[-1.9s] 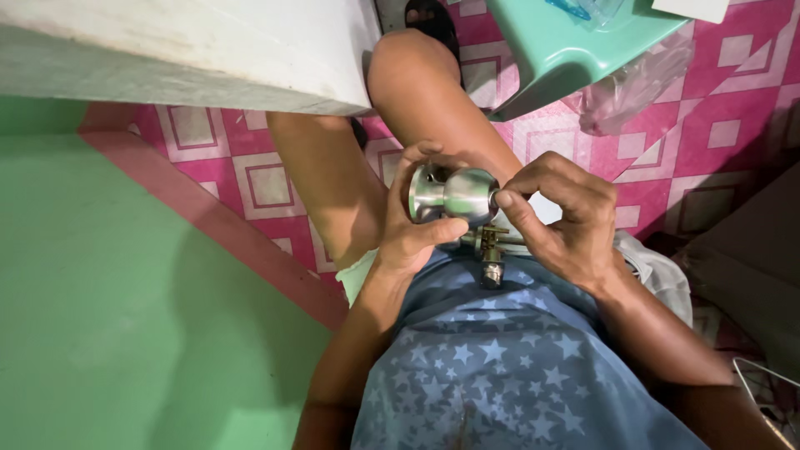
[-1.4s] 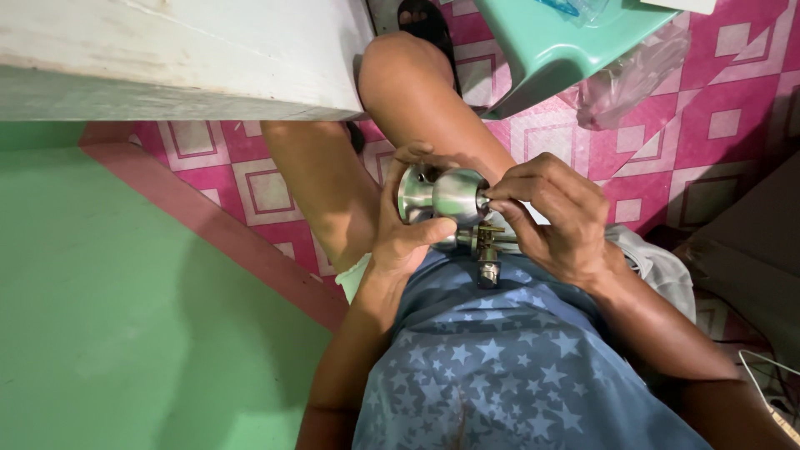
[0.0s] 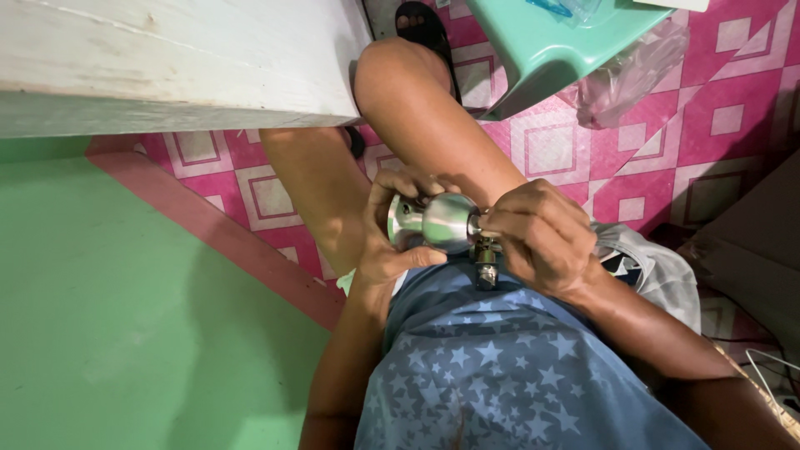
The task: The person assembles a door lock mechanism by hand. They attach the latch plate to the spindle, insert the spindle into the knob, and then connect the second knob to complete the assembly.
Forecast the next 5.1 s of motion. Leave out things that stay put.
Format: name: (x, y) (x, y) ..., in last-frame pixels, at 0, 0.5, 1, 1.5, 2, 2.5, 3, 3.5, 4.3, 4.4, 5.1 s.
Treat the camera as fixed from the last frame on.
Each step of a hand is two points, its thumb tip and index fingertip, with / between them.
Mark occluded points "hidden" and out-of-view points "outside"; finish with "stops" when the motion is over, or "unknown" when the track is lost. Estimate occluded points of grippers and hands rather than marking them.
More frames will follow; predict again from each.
silver door knob with turn button: (434, 221) (428, 226) (430, 214) (433, 212) (432, 214) (432, 216) (425, 217) (426, 215) (428, 218) (431, 219) (555, 183)
left hand: (444, 257)/(416, 191) (438, 261)/(403, 204) (446, 244)/(407, 200) (451, 243)/(409, 198) (451, 244)/(411, 199) (451, 245)/(409, 201) (445, 247)/(404, 194) (421, 219)/(420, 177) (442, 247)/(406, 190) (444, 247)/(410, 191) (453, 242)/(447, 185)
right hand: (490, 216)/(491, 214) (476, 229)/(488, 219) (489, 210)/(483, 214) (486, 211)/(486, 193) (484, 215)/(488, 191) (482, 210)/(487, 204) (478, 214)/(486, 204) (486, 213)/(481, 208) (480, 220)/(482, 204) (478, 223)/(487, 201) (551, 199)/(555, 155)

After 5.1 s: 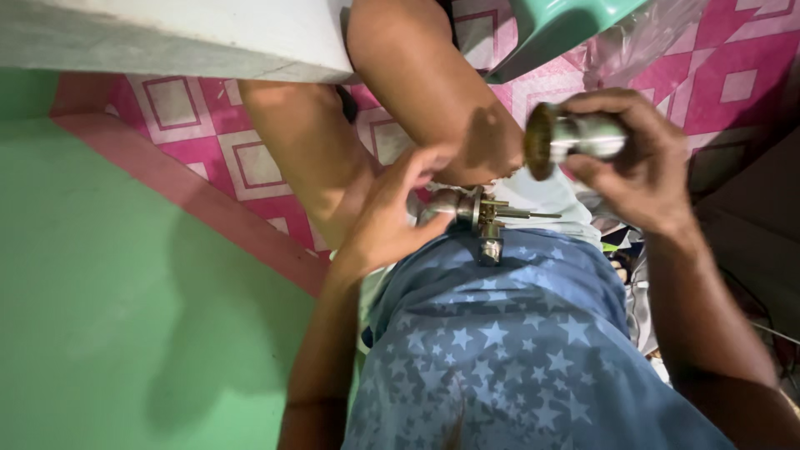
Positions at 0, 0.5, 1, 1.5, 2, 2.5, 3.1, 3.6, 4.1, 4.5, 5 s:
silver door knob with turn button: (575, 138) (587, 144) (504, 211) (494, 213) stops
silver door knob with long spindle: (455, 209) (431, 231) (426, 201) (409, 182) (388, 172) (380, 169) (451, 204) (432, 200) stops
brass door latch with faceplate: (490, 230) (431, 263) (430, 232) (423, 211) (445, 186) (521, 125) (518, 141) (533, 136) (554, 150) (537, 146) (584, 106)
left hand: (457, 206)/(453, 143) (430, 210)/(439, 189) (427, 164)/(433, 172) (392, 143)/(402, 161) (368, 148)/(377, 153) (352, 152)/(363, 161) (452, 168)/(449, 180) (427, 162)/(427, 178) stops
right hand: (566, 159)/(573, 109) (600, 152)/(596, 123) (506, 238)/(506, 204) (446, 267)/(464, 216) (464, 229)/(474, 216) (584, 149)/(561, 116) (573, 174)/(568, 157) (581, 178)/(585, 151) (580, 172)/(600, 170) (590, 189)/(587, 158) (648, 135)/(624, 114)

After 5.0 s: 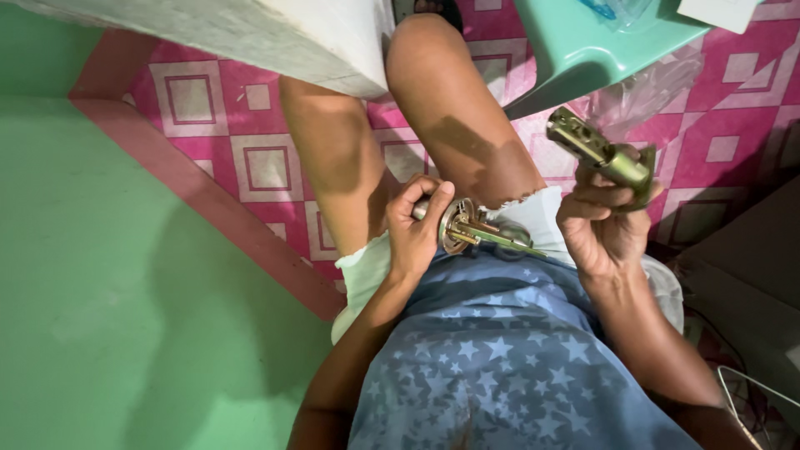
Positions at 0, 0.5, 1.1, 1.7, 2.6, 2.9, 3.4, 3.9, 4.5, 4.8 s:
silver door knob with long spindle: (450, 221) (453, 223) (453, 222) (444, 204) (444, 188) (442, 189) (433, 195) (429, 189) (428, 202) (422, 203)
brass door latch with faceplate: (601, 153) (617, 126) (608, 128) (569, 155) (573, 143) (577, 143) (544, 183) (525, 204) (526, 198) (516, 208)
left hand: (450, 186)/(447, 200) (453, 186)/(450, 199) (455, 186)/(452, 199) (421, 182)/(434, 186) (421, 182)/(428, 181) (426, 192)/(426, 183) (420, 205)/(411, 193) (409, 175)/(420, 175) (411, 189)/(418, 185) (402, 190)/(410, 188)
right hand: (657, 186)/(635, 164) (631, 168)/(619, 131) (638, 167)/(613, 137) (613, 197)/(610, 175) (629, 180)/(606, 156) (624, 186)/(600, 152) (580, 228)/(578, 204) (574, 224)/(574, 193) (580, 207)/(571, 179) (572, 213)/(560, 185)

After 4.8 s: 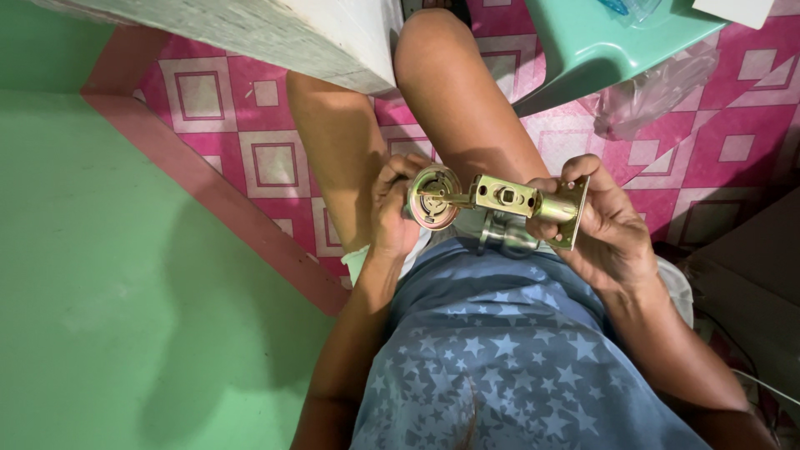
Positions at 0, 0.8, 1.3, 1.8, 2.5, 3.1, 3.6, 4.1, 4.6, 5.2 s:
silver door knob with long spindle: (432, 198) (423, 201) (416, 199) (426, 198) (439, 203) (433, 205) (432, 201) (428, 177) (427, 188) (432, 180)
brass door latch with faceplate: (529, 202) (513, 228) (531, 221) (497, 212) (501, 211) (487, 225) (480, 222) (488, 202) (493, 212) (499, 197)
left hand: (412, 185)/(420, 182) (399, 187)/(405, 186) (394, 183)/(399, 184) (403, 180)/(414, 181) (438, 230)/(436, 185) (430, 232)/(426, 188) (426, 229)/(417, 186) (438, 208)/(415, 145) (454, 224)/(413, 163) (442, 199)/(411, 138)
right hand: (586, 208)/(574, 180) (565, 232)/(568, 211) (584, 222)/(587, 204) (547, 218)/(544, 197) (509, 232)/(516, 196) (493, 244)/(493, 214) (486, 241)/(483, 212) (488, 221)/(494, 191) (497, 219)/(506, 192) (510, 200)/(505, 192)

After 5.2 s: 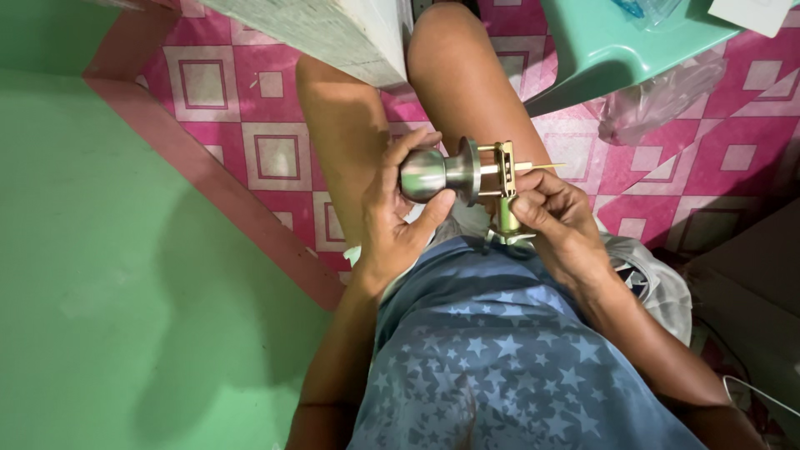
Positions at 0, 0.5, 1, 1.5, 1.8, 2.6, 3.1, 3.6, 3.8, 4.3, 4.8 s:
silver door knob with long spindle: (441, 174) (450, 162) (453, 157) (424, 162) (419, 166) (417, 160) (404, 153) (407, 153) (412, 150) (414, 143) (408, 142)
brass door latch with faceplate: (506, 194) (514, 183) (514, 181) (491, 199) (453, 219) (450, 203) (462, 188) (479, 183) (483, 176) (482, 169) (476, 169)
left hand: (451, 194)/(422, 131) (464, 183)/(435, 128) (437, 169)/(420, 123) (394, 180)/(393, 124) (396, 176)/(400, 123) (406, 188)/(395, 127) (405, 186)/(369, 125) (406, 185)/(364, 128) (435, 192)/(372, 124) (485, 235)/(370, 135) (474, 214)/(365, 134)
right hand: (517, 197)/(512, 189) (521, 188)/(512, 184) (527, 184)/(513, 186) (494, 217)/(497, 198) (446, 241)/(474, 216) (447, 222)/(462, 193) (464, 201)/(488, 123) (491, 185)/(481, 123) (498, 174)/(486, 121) (499, 164)/(486, 119) (485, 172)/(483, 113)

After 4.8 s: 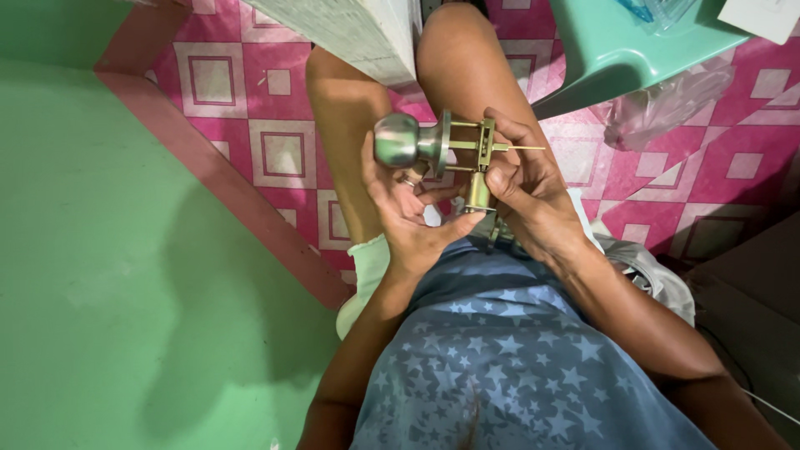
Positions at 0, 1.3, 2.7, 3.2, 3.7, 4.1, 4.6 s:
silver door knob with turn button: (502, 230) (502, 230) (502, 230) (515, 235) (561, 219) (557, 220) (549, 225)
silver door knob with long spindle: (414, 141) (419, 143) (443, 154) (442, 155) (449, 161) (454, 164) (458, 166)
brass door latch with faceplate: (481, 169) (488, 184) (458, 188) (455, 190) (468, 198) (467, 199) (477, 204)
left hand: (478, 213)/(371, 132) (472, 250)/(371, 129) (435, 195)/(436, 154) (432, 197)/(433, 154) (444, 204)/(443, 153) (446, 202)/(446, 153) (456, 207)/(447, 147)
right hand: (490, 172)/(489, 114) (496, 189)/(497, 117) (531, 217)/(538, 179) (517, 260)/(520, 216) (554, 238)/(592, 189) (567, 246)/(593, 225) (588, 266)/(594, 236)

